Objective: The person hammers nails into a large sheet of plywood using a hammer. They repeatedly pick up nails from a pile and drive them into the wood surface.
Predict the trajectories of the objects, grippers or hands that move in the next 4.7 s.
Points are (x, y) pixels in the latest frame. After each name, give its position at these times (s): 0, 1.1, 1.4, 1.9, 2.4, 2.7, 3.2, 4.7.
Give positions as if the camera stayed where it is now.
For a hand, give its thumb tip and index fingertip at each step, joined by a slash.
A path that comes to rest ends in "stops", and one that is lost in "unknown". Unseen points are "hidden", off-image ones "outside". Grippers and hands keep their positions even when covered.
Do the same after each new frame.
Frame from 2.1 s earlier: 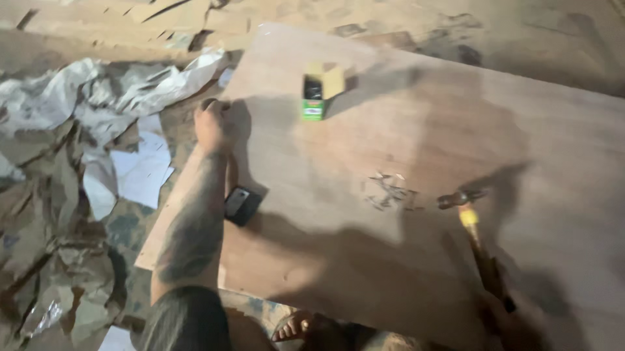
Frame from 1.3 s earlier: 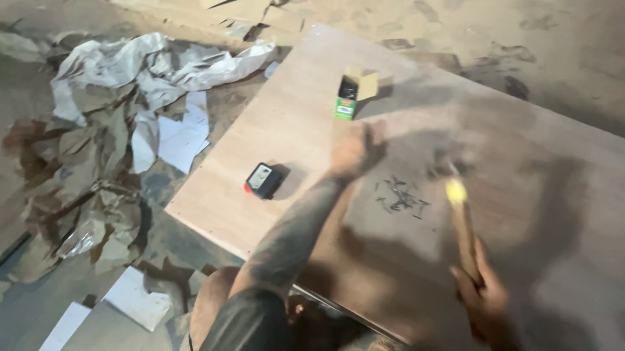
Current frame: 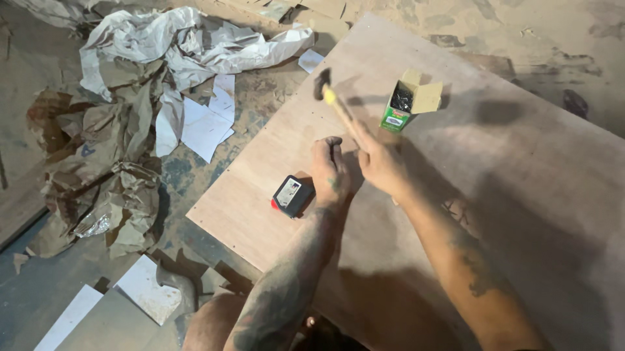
hammer with wooden handle and yellow band: (341, 111) (386, 161) (431, 168) (382, 145) (385, 147) (402, 134) (385, 138) (500, 244)
left hand: (335, 146)/(336, 141) (338, 135)/(337, 129) (355, 129)/(354, 125) (356, 134)/(354, 127) (353, 133)/(344, 116) (344, 127)/(328, 109) (327, 153)/(326, 141) (368, 127)/(372, 122)
right hand: (356, 154)/(357, 120) (393, 206)/(397, 174) (435, 226)/(445, 190) (393, 192)/(399, 159) (398, 191)/(408, 161) (409, 183)/(426, 154) (394, 199)/(399, 165) (490, 307)/(508, 280)

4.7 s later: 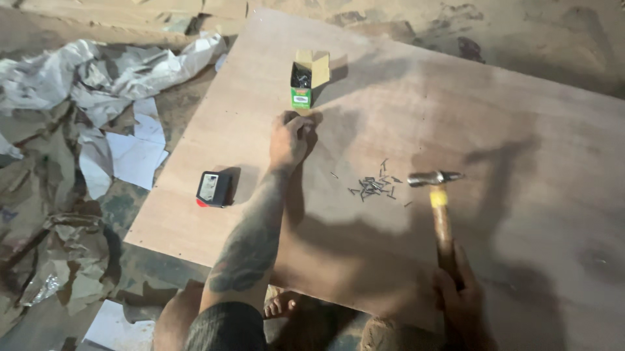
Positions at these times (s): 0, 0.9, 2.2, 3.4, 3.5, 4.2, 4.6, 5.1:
hammer with wooden handle and yellow band: (441, 214) (347, 144) (333, 154) (420, 193) (411, 187) (386, 169) (394, 170) (434, 158)
left hand: (306, 129)/(308, 124) (318, 138)/(318, 131) (294, 167)/(300, 165) (350, 143)/(353, 139) (352, 149)/(355, 147) (356, 155)/(359, 150) (355, 153)/(359, 144) (332, 143)/(339, 123)
right hand: (440, 274)/(454, 246) (365, 192)/(369, 164) (357, 195)/(362, 162) (422, 246)/(436, 217) (417, 243)/(428, 213) (404, 224)/(412, 194) (409, 223)/(420, 194) (417, 218)/(436, 190)

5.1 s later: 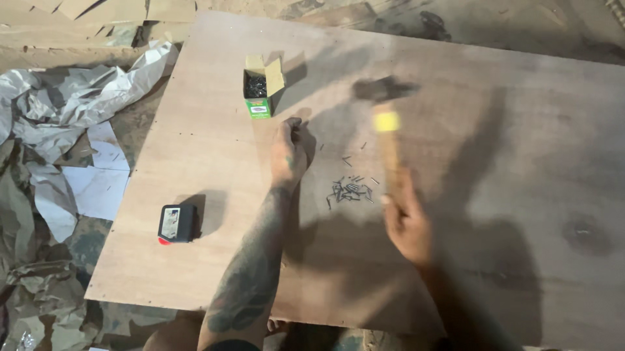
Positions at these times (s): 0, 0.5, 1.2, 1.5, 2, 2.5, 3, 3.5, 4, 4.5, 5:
hammer with wooden handle and yellow band: (390, 144) (341, 160) (454, 188) (457, 189) (451, 193) (426, 180) (411, 178) (401, 178) (415, 167) (379, 184) (444, 196)
bunch of small dark nails: (351, 190) (351, 190) (351, 190) (351, 190) (351, 190) (351, 190) (351, 190) (351, 190) (345, 208) (350, 203) (359, 201)
left hand: (293, 144)/(297, 123) (295, 133)/(298, 125) (356, 156)/(352, 144) (329, 139)/(334, 136) (353, 154)/(361, 151) (371, 158)/(375, 154) (372, 163)/(378, 159) (344, 190)/(356, 173) (353, 226)/(362, 217) (358, 218)/(357, 204) (363, 181)/(372, 168)
right hand: (383, 203)/(396, 174) (367, 205)/(366, 174) (450, 242)/(461, 216) (453, 244)/(467, 214) (444, 245)/(456, 220) (436, 237)/(447, 206) (417, 231)/(424, 201) (416, 234)/(420, 203) (408, 236)/(421, 205) (399, 233)/(398, 202) (440, 257)/(455, 224)

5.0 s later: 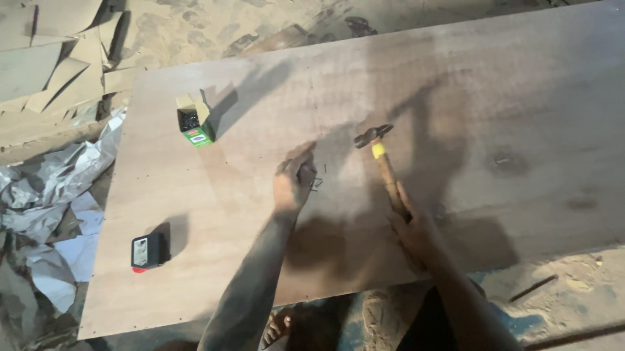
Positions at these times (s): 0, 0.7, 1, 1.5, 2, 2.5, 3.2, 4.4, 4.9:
hammer with wooden handle and yellow band: (383, 164) (352, 161) (347, 163) (353, 153) (338, 163) (337, 160) (389, 148) (371, 143) (355, 158)
bunch of small dark nails: (313, 182) (313, 182) (313, 182) (313, 182) (286, 198) (281, 189) (285, 187) (285, 187) hidden
left hand: (304, 166)/(309, 153) (321, 153)/(323, 149) (318, 154)/(323, 149) (311, 163)/(315, 151) (316, 170)/(311, 162) (305, 170)/(301, 162) (329, 133)/(332, 122) (333, 145)/(336, 142) (302, 188)/(308, 173)
right hand: (392, 217)/(399, 186) (376, 212)/(376, 182) (368, 206)/(366, 179) (373, 202)/(379, 173) (360, 203)/(358, 173) (367, 204)/(360, 174) (388, 189)/(393, 182) (381, 196)/(388, 169) (374, 196)/(382, 168)

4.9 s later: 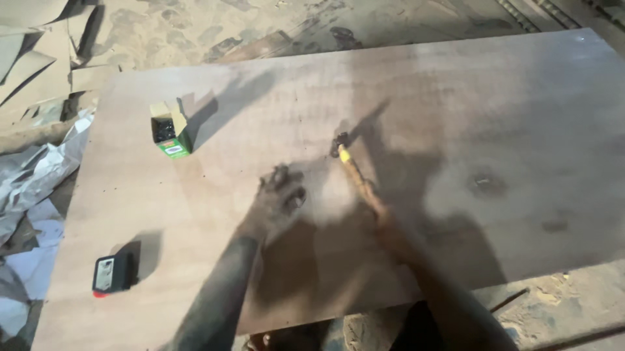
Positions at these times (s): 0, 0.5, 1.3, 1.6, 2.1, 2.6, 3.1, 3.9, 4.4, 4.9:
hammer with wooden handle and yellow band: (351, 168) (372, 142) (368, 155) (371, 150) (384, 146) (351, 191) (338, 202) (322, 203) (318, 199) (356, 204)
bunch of small dark nails: hidden hidden (283, 190) (285, 182) hidden hidden hidden (258, 221) (236, 264) (236, 264)
left hand: (294, 199)/(301, 184) (291, 204)/(293, 197) (276, 174)/(281, 172) (279, 173)/(285, 163) (308, 167)/(311, 161) (313, 179)/(319, 176) (310, 185)/(315, 177) (278, 184)/(279, 176) (235, 202)/(237, 197) (304, 202)/(307, 199)
right hand: (371, 208)/(379, 179) (369, 203)/(382, 175) (375, 209)/(386, 171) (377, 204)/(388, 165) (380, 193)/(398, 158) (370, 243)/(374, 211) (357, 249)/(356, 219) (349, 240)/(351, 207) (343, 238)/(343, 209) (367, 262)/(375, 227)

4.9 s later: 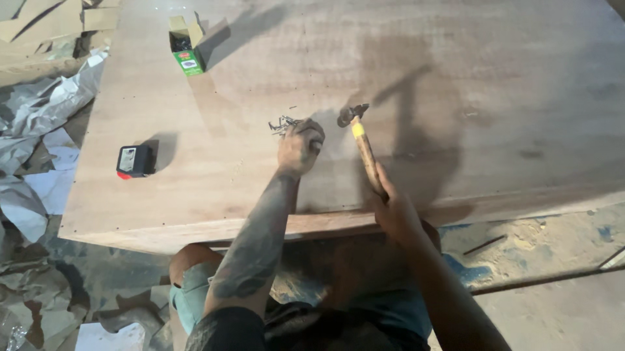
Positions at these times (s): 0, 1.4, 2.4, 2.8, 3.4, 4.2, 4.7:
hammer with wooden handle and yellow band: (363, 144) (386, 159) (381, 188) (371, 191) (366, 198) (366, 179) (387, 200)
left hand: (315, 142)/(318, 140) (311, 127)/(307, 112) (321, 164)/(327, 160) (329, 178)/(335, 175) (307, 141)/(311, 120) (291, 141)/(288, 131) (301, 159)/(310, 153)
right hand: (369, 195)/(378, 166) (387, 201)/(399, 173) (393, 241)/(403, 203) (389, 247)/(392, 208) (392, 250)/(392, 218) (383, 235)/(385, 200) (395, 256)/(407, 216)

